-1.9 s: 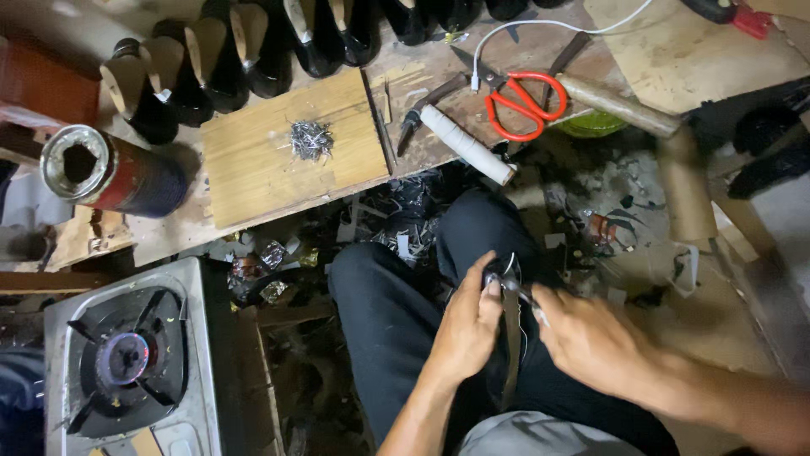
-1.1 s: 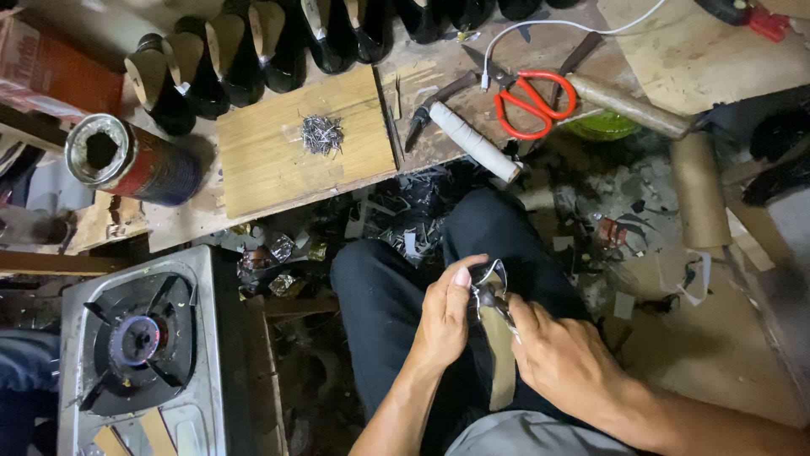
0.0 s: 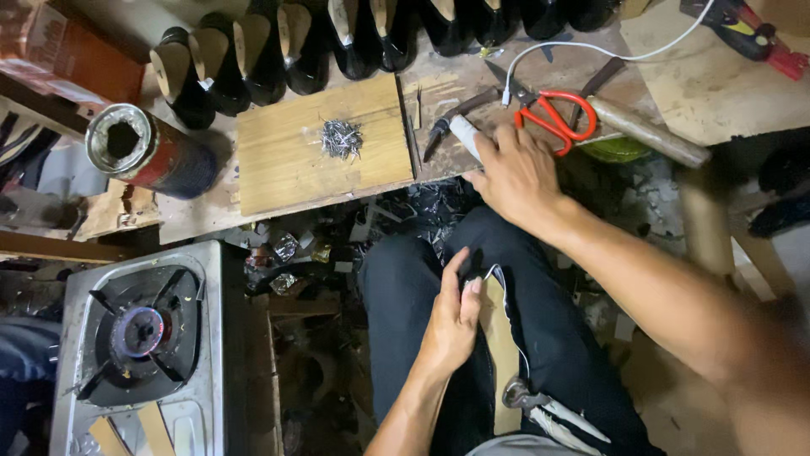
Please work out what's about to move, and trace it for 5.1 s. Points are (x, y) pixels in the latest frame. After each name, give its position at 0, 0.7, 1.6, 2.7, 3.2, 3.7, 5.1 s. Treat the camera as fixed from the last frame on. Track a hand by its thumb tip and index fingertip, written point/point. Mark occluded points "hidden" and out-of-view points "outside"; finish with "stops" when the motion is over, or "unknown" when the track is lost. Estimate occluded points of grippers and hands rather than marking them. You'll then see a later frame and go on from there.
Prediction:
lasting pincers with white-wrapped handles: (549, 413) (549, 413) (549, 413) (549, 413) (549, 413) (549, 413) (571, 344)
hammer with white-wrapped handle: (471, 137) (586, 345) (520, 300) (531, 316) (550, 354) (536, 296) (491, 134)
left hand: (476, 282)/(465, 253) (482, 288)/(456, 249) (429, 264)/(480, 256) (419, 262)/(481, 256) (418, 264)/(481, 254) (422, 264)/(471, 248) (449, 284)/(461, 264)
right hand: (465, 173)/(475, 133) (542, 353)/(545, 334) (520, 339)/(527, 314) (532, 347)/(535, 324) (536, 371)/(533, 319) (530, 316)/(533, 291) (563, 371)/(541, 352)

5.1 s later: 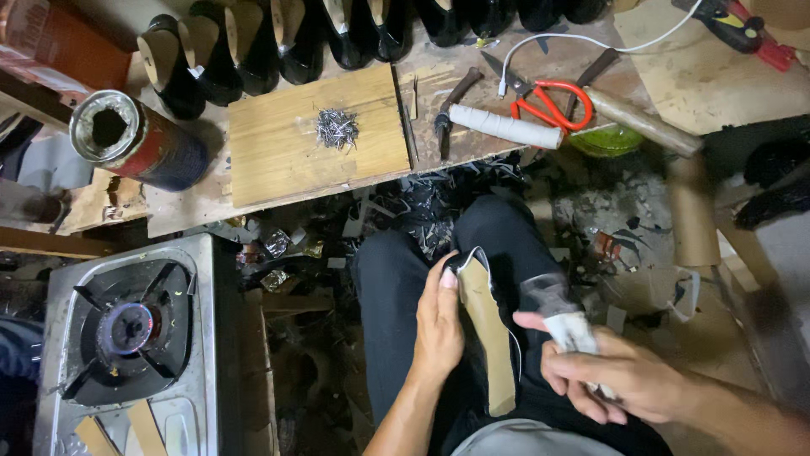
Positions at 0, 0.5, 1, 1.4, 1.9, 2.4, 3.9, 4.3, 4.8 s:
black shoe on a wooden last with tan insole: (490, 332) (505, 340) (477, 324) (474, 325) (500, 330) (514, 341) (433, 305) (451, 311) (431, 302)
lasting pincers with white-wrapped handles: (570, 332) (551, 324) (438, 187) (372, 117) (542, 299) (565, 292) (487, 317) (500, 314) (459, 312)
left hand: (447, 275)/(458, 256) (476, 286)/(477, 262) (423, 255)/(443, 249) (425, 262)/(441, 251) (487, 300)/(470, 262) (509, 321)/(487, 274) (426, 297)/(431, 267) (459, 316)/(445, 265) (411, 295)/(424, 262)
right hand: (561, 360)/(537, 342) (557, 349)/(539, 328) (431, 203)/(429, 180) (375, 129)/(361, 95) (556, 319)/(544, 312) (571, 311)/(534, 284) (492, 334)/(471, 319) (531, 308)/(472, 278) (483, 322)/(451, 276)

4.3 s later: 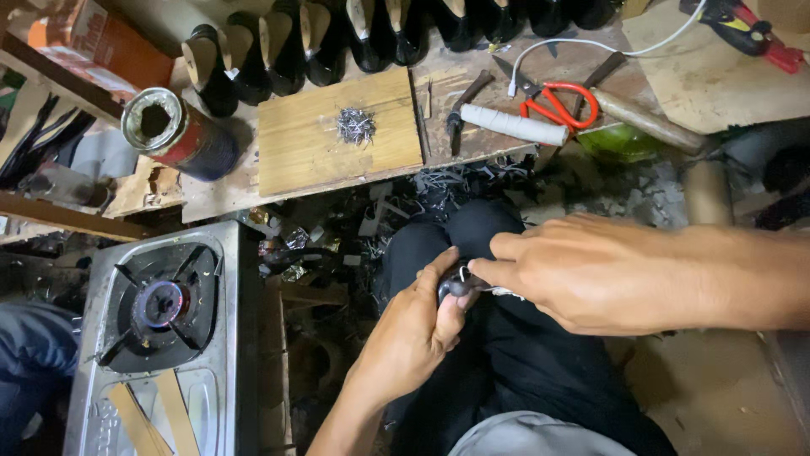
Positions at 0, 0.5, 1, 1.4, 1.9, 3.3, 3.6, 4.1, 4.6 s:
black shoe on a wooden last with tan insole: (456, 291) (438, 284) (449, 299) (434, 291) (452, 300) stops
lasting pincers with white-wrapped handles: (499, 286) (468, 290) (502, 297) (466, 295) (496, 301) (473, 318) (464, 333) (467, 337) (473, 349)
left hand: (463, 295)/(452, 249) (419, 275)/(433, 248) (450, 304)/(440, 255) (418, 282)/(429, 252) (447, 305)/(439, 256) (422, 297)/(424, 271) (419, 305)/(418, 284) (424, 312)/(421, 290) (432, 320)/(426, 302)
right hand: (532, 290)/(477, 262) (487, 308)/(458, 262) (525, 315)/(474, 283) (482, 307)/(452, 265) (528, 319)/(479, 277) (500, 336)/(462, 284) (476, 349)/(451, 293) (474, 356)/(456, 299) (477, 368)/(464, 308)

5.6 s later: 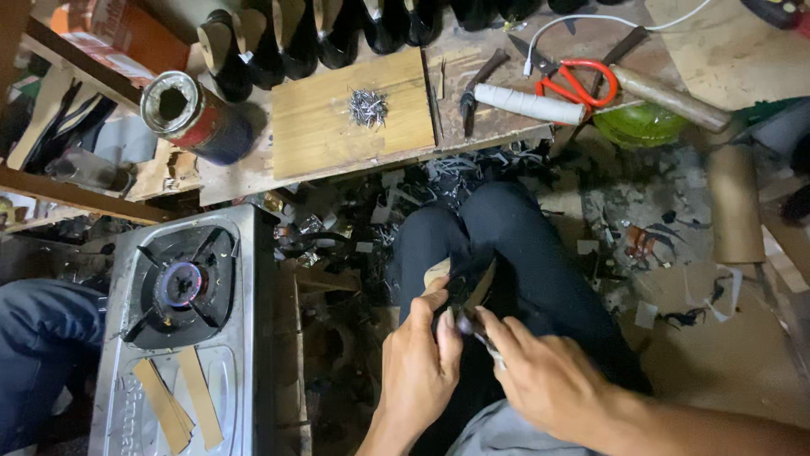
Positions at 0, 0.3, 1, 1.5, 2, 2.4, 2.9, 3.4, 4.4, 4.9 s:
black shoe on a wooden last with tan insole: (463, 291) (462, 288) (467, 287) (464, 287) (460, 286) (454, 285) (450, 283) (478, 297) (491, 291) (492, 295)
lasting pincers with white-wrapped handles: (489, 347) (491, 353) (512, 362) (495, 355) (491, 351) (513, 336) (456, 323) (512, 353) stops
hammer with white-wrapped handle: (513, 101) (513, 101) (513, 101) (513, 101) (513, 101) (513, 101) (513, 101) (513, 101) (529, 261) (548, 240)
left hand: (449, 313)/(439, 294) (452, 320)/(442, 297) (459, 327)/(448, 298) (449, 321)/(439, 302) (450, 321)/(437, 301) (423, 295)/(419, 281) (399, 283)/(405, 290) (459, 233)/(449, 229) (457, 186)/(493, 206) (453, 190)/(490, 211)
right hand: (495, 363)/(481, 311) (495, 369)/(480, 323) (512, 371)/(500, 369) (490, 366)/(485, 352) (483, 364)/(497, 364) (494, 344)/(481, 331) (456, 343)/(473, 342) (498, 174)/(503, 148) (539, 284)/(541, 262) (554, 266)/(552, 248)

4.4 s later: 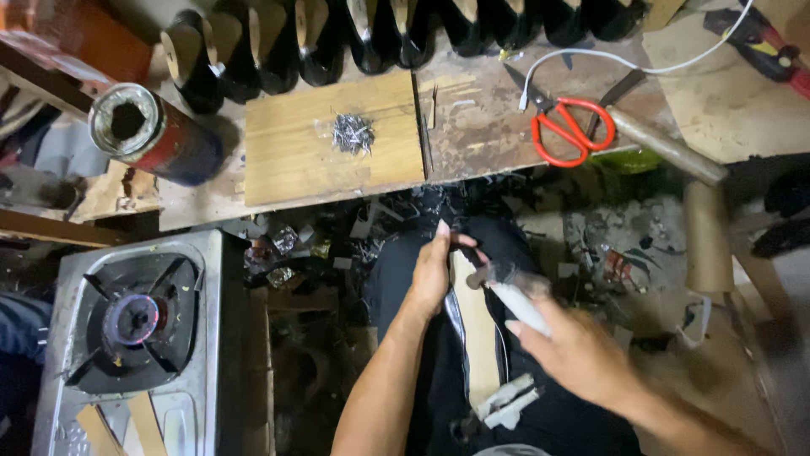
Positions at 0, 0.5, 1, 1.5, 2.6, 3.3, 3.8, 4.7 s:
black shoe on a wooden last with tan insole: (476, 329) (477, 333) (477, 328) (478, 330) (472, 331) (483, 323) (511, 322) (518, 345)
lasting pincers with white-wrapped handles: (501, 405) (501, 405) (501, 405) (501, 405) (504, 423) hidden hidden (586, 437)
hammer with white-wrapped handle: (516, 301) (540, 287) (639, 263) (635, 246) (508, 158) stops
left hand: (445, 217)/(480, 238) (440, 221)/(477, 243) (436, 221)/(476, 241) (433, 221)/(476, 240) (425, 253)/(453, 243) (402, 224)/(450, 207) (442, 225)/(498, 215) (477, 306)/(491, 263)
right hand: (526, 327)/(529, 301) (545, 316)/(542, 293) (570, 298)/(568, 275) (555, 266)/(550, 245) (529, 435)/(522, 412) (559, 378)/(557, 342) (529, 393)/(563, 346) (519, 374)/(522, 284)

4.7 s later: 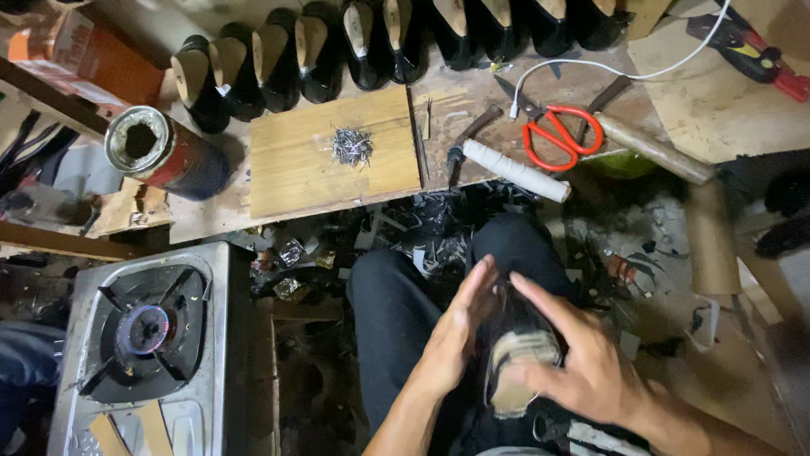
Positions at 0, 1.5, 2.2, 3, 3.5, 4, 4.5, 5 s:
black shoe on a wooden last with tan insole: (516, 348) (487, 360) (513, 364) (490, 360) (489, 359) (485, 369) (507, 370) (509, 373)
lasting pincers with white-wrapped handles: (585, 437) (578, 451) (566, 362) (521, 266) (399, 131) (483, 131) stops
left hand: (474, 310)/(488, 268) (490, 333)/(455, 266) (520, 351)/(491, 278) (495, 329)/(462, 271) (495, 335)/(456, 273) (490, 357)/(453, 275) (511, 382)/(486, 288) (518, 399)/(493, 295)
right hand: (517, 376)/(518, 287) outside/(572, 432) (573, 371)/(556, 371) (524, 284)/(525, 269) (418, 141)/(413, 133) (493, 250)/(485, 213) (526, 363)/(510, 304) (523, 388)/(507, 317)

